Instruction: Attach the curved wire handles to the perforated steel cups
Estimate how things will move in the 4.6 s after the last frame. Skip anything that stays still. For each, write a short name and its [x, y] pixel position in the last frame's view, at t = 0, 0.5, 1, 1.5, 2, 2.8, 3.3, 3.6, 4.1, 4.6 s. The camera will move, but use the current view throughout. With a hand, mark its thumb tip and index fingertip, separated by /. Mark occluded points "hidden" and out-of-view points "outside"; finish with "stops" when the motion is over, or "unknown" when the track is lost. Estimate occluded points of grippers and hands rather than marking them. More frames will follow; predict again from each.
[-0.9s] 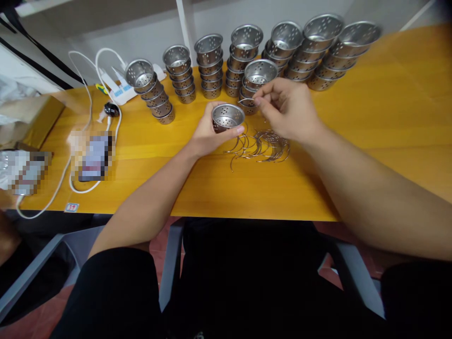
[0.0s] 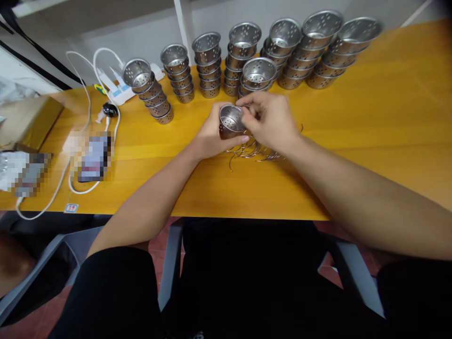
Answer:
perforated steel cup: [232, 121] [232, 123] [227, 121] [226, 121] [224, 117] [202, 111] [196, 109] [192, 107] [185, 109] [185, 109]
perforated steel cup: [258, 73] [258, 73] [258, 73] [258, 73] [258, 73] [258, 73] [258, 73] [257, 75] [262, 78] [270, 78]
curved wire handle: [232, 115] [232, 116] [228, 124] [226, 127] hidden hidden hidden hidden hidden hidden
left hand: [245, 138]/[234, 106] [246, 140]/[237, 108] [240, 136]/[234, 108] [239, 137]/[234, 109] [235, 129]/[227, 105] [211, 115]/[196, 99] [219, 125]/[217, 104] [222, 131]/[215, 120] [226, 129]/[226, 112] [234, 136]/[238, 119]
right hand: [227, 112]/[233, 112] [227, 110]/[234, 116] [231, 131]/[242, 122] [230, 133]/[238, 126] [235, 122]/[233, 122] [234, 122]/[232, 116] [236, 116]/[236, 105] [254, 95]/[259, 73] [252, 98]/[261, 89] [256, 92]/[273, 89]

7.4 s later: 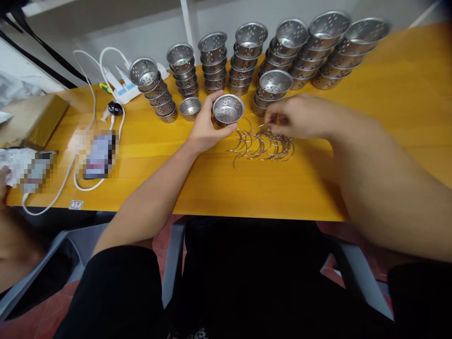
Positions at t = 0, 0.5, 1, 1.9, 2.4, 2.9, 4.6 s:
perforated steel cup: [227, 111] [224, 114] [226, 110] [236, 120] [232, 120] [234, 120] [218, 101]
curved wire handle: [266, 125] [263, 111] [255, 105] [241, 110] [237, 116] [236, 123] hidden
left hand: [232, 121]/[223, 88] [239, 128]/[226, 101] [238, 121]/[227, 95] [249, 135]/[238, 104] [249, 126]/[239, 112] [246, 137]/[240, 109] [235, 113]/[215, 87]
right hand: [271, 128]/[268, 128] [264, 116]/[261, 114] [246, 106]/[246, 107] [235, 109]/[232, 97] [241, 109]/[242, 115] [241, 127]/[247, 119] [242, 113]/[244, 92]

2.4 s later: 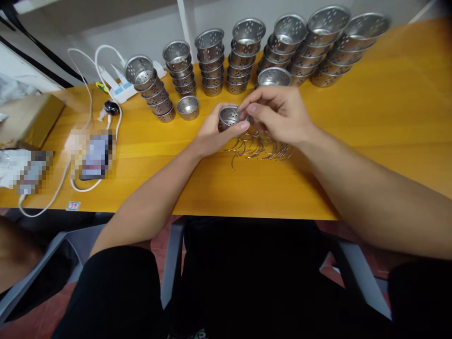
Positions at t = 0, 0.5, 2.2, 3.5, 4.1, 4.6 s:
perforated steel cup: [188, 107] [188, 107] [188, 107] [210, 105] [214, 108] [210, 111]
perforated steel cup: [230, 119] [232, 119] [216, 100] [200, 92] [207, 92] [208, 98]
left hand: [247, 125]/[238, 111] [245, 136]/[238, 107] [233, 111]/[212, 86] [215, 99]/[200, 84] [218, 101]/[212, 95] [213, 108]/[209, 104]
right hand: [238, 108]/[239, 114] [238, 127]/[245, 117] [240, 112]/[241, 91] [235, 118]/[237, 112] [235, 115]/[230, 114] [231, 122]/[225, 107]

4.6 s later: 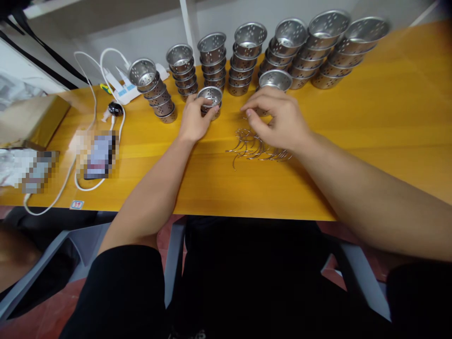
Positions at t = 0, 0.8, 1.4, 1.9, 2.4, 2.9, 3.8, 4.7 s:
perforated steel cup: [212, 112] [202, 111] [199, 112] [191, 112] stops
perforated steel cup: [210, 99] [199, 98] [194, 98] [188, 100] stops
perforated steel cup: [275, 80] [275, 80] [272, 85] [246, 96] [226, 113] [227, 115] [225, 111] hidden
curved wire handle: hidden hidden hidden hidden hidden [251, 135] [262, 118] [252, 99]
left hand: [215, 109]/[211, 105] [216, 115]/[208, 92] [210, 110]/[204, 100] [244, 126]/[238, 84] [235, 125]/[224, 91] [234, 127]/[225, 95] [234, 128]/[222, 95] unknown
right hand: [233, 123]/[227, 108] [269, 89]/[253, 80] [267, 98]/[270, 98] [242, 118]/[236, 103] [253, 141]/[252, 138] [254, 141]/[258, 143] [254, 109]/[255, 111] [246, 103]/[256, 105]

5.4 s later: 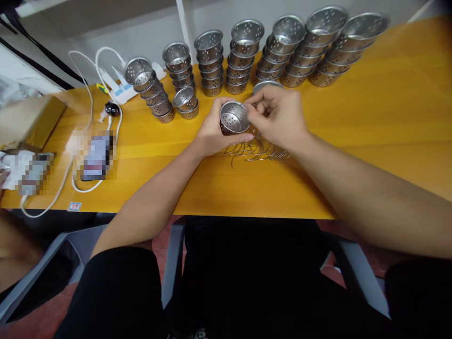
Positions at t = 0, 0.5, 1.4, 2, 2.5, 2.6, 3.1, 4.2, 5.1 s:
perforated steel cup: [188, 111] [188, 111] [188, 111] [188, 111] [188, 111] [188, 111] [188, 111] hidden [210, 119]
perforated steel cup: [184, 99] [184, 99] [184, 99] [184, 99] [184, 99] [184, 99] [184, 99] hidden [207, 109]
perforated steel cup: [234, 119] [233, 118] [228, 119] [232, 118] [230, 115] [231, 116] [228, 112] [199, 89] [204, 96]
curved wire handle: [240, 107] [234, 110] [234, 117] [233, 123] hidden hidden hidden hidden hidden
left hand: [249, 140]/[235, 104] [249, 137]/[236, 104] [242, 126]/[236, 108] [244, 134]/[237, 106] [244, 126]/[233, 99] [245, 127]/[232, 100] [238, 125]/[227, 94] [211, 101]/[192, 71] [218, 107]/[198, 77]
right hand: [232, 106]/[244, 112] [232, 107]/[242, 112] [234, 118]/[245, 116] [232, 128]/[243, 120] [235, 116]/[240, 113] [235, 120]/[236, 118] [238, 122]/[231, 111] [236, 118]/[234, 112] [234, 120]/[234, 116]

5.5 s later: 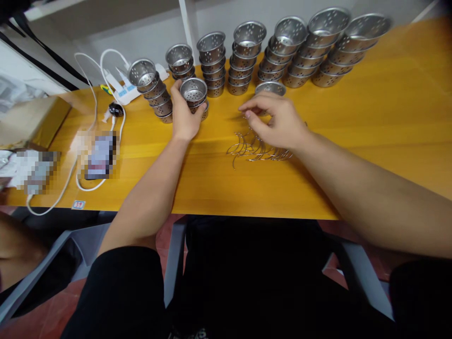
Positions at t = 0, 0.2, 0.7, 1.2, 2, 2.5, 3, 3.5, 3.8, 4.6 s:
perforated steel cup: [201, 114] [201, 113] [197, 113] [192, 113] stops
perforated steel cup: [270, 88] [270, 88] [270, 88] [270, 88] [265, 96] [266, 78] [229, 112] stops
curved wire handle: hidden hidden hidden hidden hidden hidden hidden [265, 137] [261, 139] [251, 124]
left hand: [209, 102]/[188, 74] [211, 102]/[190, 74] [211, 101]/[187, 71] [243, 133]/[244, 115] [230, 131]/[230, 115] [235, 128]/[231, 101] [237, 126]/[229, 88] [236, 126]/[229, 89] [237, 125]/[230, 90] [236, 124]/[221, 84]
right hand: [236, 119]/[235, 116] [236, 119]/[235, 116] [240, 113]/[234, 116] [275, 90]/[272, 80] [259, 109]/[268, 106] [259, 93]/[261, 91] [254, 132]/[245, 116] unknown

